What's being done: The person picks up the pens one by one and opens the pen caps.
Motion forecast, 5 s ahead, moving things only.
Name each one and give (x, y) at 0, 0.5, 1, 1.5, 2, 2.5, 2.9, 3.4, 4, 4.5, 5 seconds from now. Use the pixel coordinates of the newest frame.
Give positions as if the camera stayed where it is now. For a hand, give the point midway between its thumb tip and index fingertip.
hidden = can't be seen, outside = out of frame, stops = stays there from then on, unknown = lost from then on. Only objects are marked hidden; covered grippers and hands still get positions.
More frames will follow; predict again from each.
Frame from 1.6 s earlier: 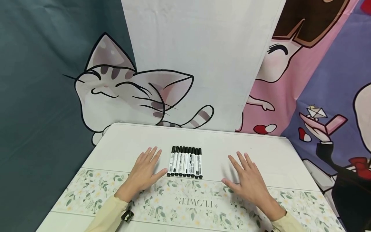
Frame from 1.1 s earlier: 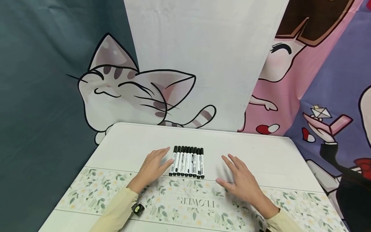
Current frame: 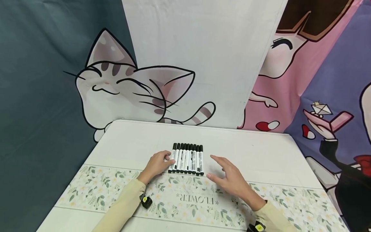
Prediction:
white marker pen: (172, 160) (171, 159) (168, 152) (173, 153) (180, 160) (184, 164) (186, 164) (186, 165) (187, 167) (187, 169) (184, 166)
black pen cap: (174, 146) (175, 146) (175, 141) (185, 144) (196, 154) (201, 161) (203, 159) (202, 160) (202, 163) (203, 165) (206, 161)
left hand: (172, 158) (169, 158) (166, 155) (172, 155) (180, 162) (183, 166) (188, 166) (190, 168) (189, 169) (189, 170) (184, 169)
right hand: (209, 165) (207, 162) (208, 156) (207, 152) (202, 153) (198, 164) (200, 161) (200, 162) (199, 166) (199, 168) (204, 165)

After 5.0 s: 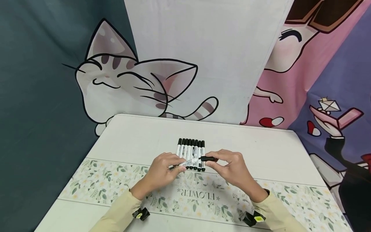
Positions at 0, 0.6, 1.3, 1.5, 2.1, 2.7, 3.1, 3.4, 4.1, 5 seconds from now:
white marker pen: (185, 163) (170, 150) (146, 139) (143, 141) (138, 145) stops
black pen cap: (208, 159) (219, 149) (233, 144) (236, 143) (246, 136) (253, 134) (259, 131) (263, 132) (265, 143) (265, 150)
left hand: (185, 166) (171, 153) (146, 141) (143, 141) (137, 144) (137, 146) (136, 145) (138, 143) (154, 150) (161, 152)
right hand: (205, 162) (218, 150) (233, 145) (236, 144) (247, 138) (254, 136) (260, 133) (264, 134) (266, 145) (267, 152)

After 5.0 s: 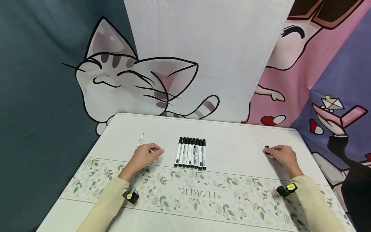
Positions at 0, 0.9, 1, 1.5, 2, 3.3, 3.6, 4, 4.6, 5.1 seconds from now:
white marker pen: (179, 153) (179, 153) (179, 153) (178, 154) (178, 154) (180, 150) (185, 157) (187, 159) (189, 162) (189, 162)
black pen cap: (181, 140) (181, 140) (181, 140) (181, 140) (180, 140) (193, 141) (200, 149) (203, 153) stops
left hand: (162, 151) (177, 148) (177, 149) (178, 150) (177, 152) (182, 151) (187, 157) (189, 159) (193, 164) (194, 163)
right hand: (269, 151) (249, 136) (244, 137) (228, 145) (218, 150) (210, 146) (207, 149) (202, 154) stops

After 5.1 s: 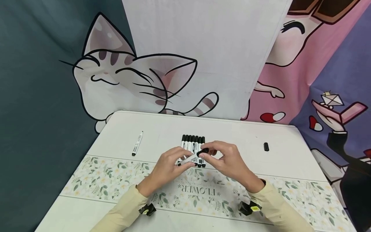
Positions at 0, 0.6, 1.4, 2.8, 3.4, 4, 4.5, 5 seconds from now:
white marker pen: (188, 160) (188, 161) (187, 162) (150, 135) (137, 135) (134, 140) stops
black pen cap: (203, 152) (204, 155) (204, 156) (222, 143) (234, 137) (246, 132) (255, 129) (260, 129)
left hand: (193, 161) (192, 163) (191, 163) (150, 140) (135, 135) (132, 139) stops
right hand: (201, 154) (201, 157) (201, 159) (223, 145) (235, 140) (248, 135) (257, 132) (263, 132)

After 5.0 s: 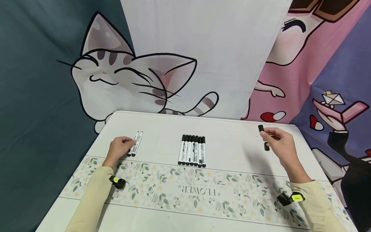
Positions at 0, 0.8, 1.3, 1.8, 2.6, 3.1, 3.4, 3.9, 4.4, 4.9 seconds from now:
black pen cap: (261, 129) (272, 131) (274, 137) (272, 143) (270, 146) stops
left hand: (132, 142) (135, 135) (146, 140) (156, 144) (173, 146) (179, 144) (181, 145) (183, 147) (182, 148) (179, 149)
right hand: (263, 132) (274, 133) (276, 139) (275, 144) (276, 146) (264, 135) (247, 136) (227, 145) (216, 149) (213, 148)

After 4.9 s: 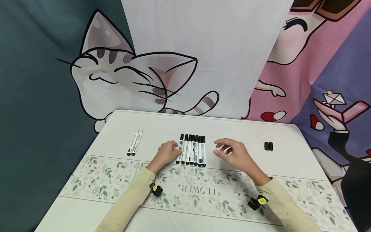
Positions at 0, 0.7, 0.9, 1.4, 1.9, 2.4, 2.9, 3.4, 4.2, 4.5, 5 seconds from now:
white marker pen: (180, 150) (177, 142) (181, 143) (183, 148) (185, 155) (187, 159) (187, 159) (186, 162) (188, 163) (189, 163) (191, 163)
black pen cap: (182, 137) (183, 131) (189, 132) (196, 139) (203, 146) (203, 152) (204, 154) (204, 157) (206, 158) stops
left hand: (179, 148) (176, 145) (179, 145) (185, 149) (188, 155) (191, 160) (192, 160) (192, 164) stops
right hand: (214, 147) (213, 143) (213, 142) (209, 140) (203, 147) (201, 152) (201, 155) (202, 160) stops

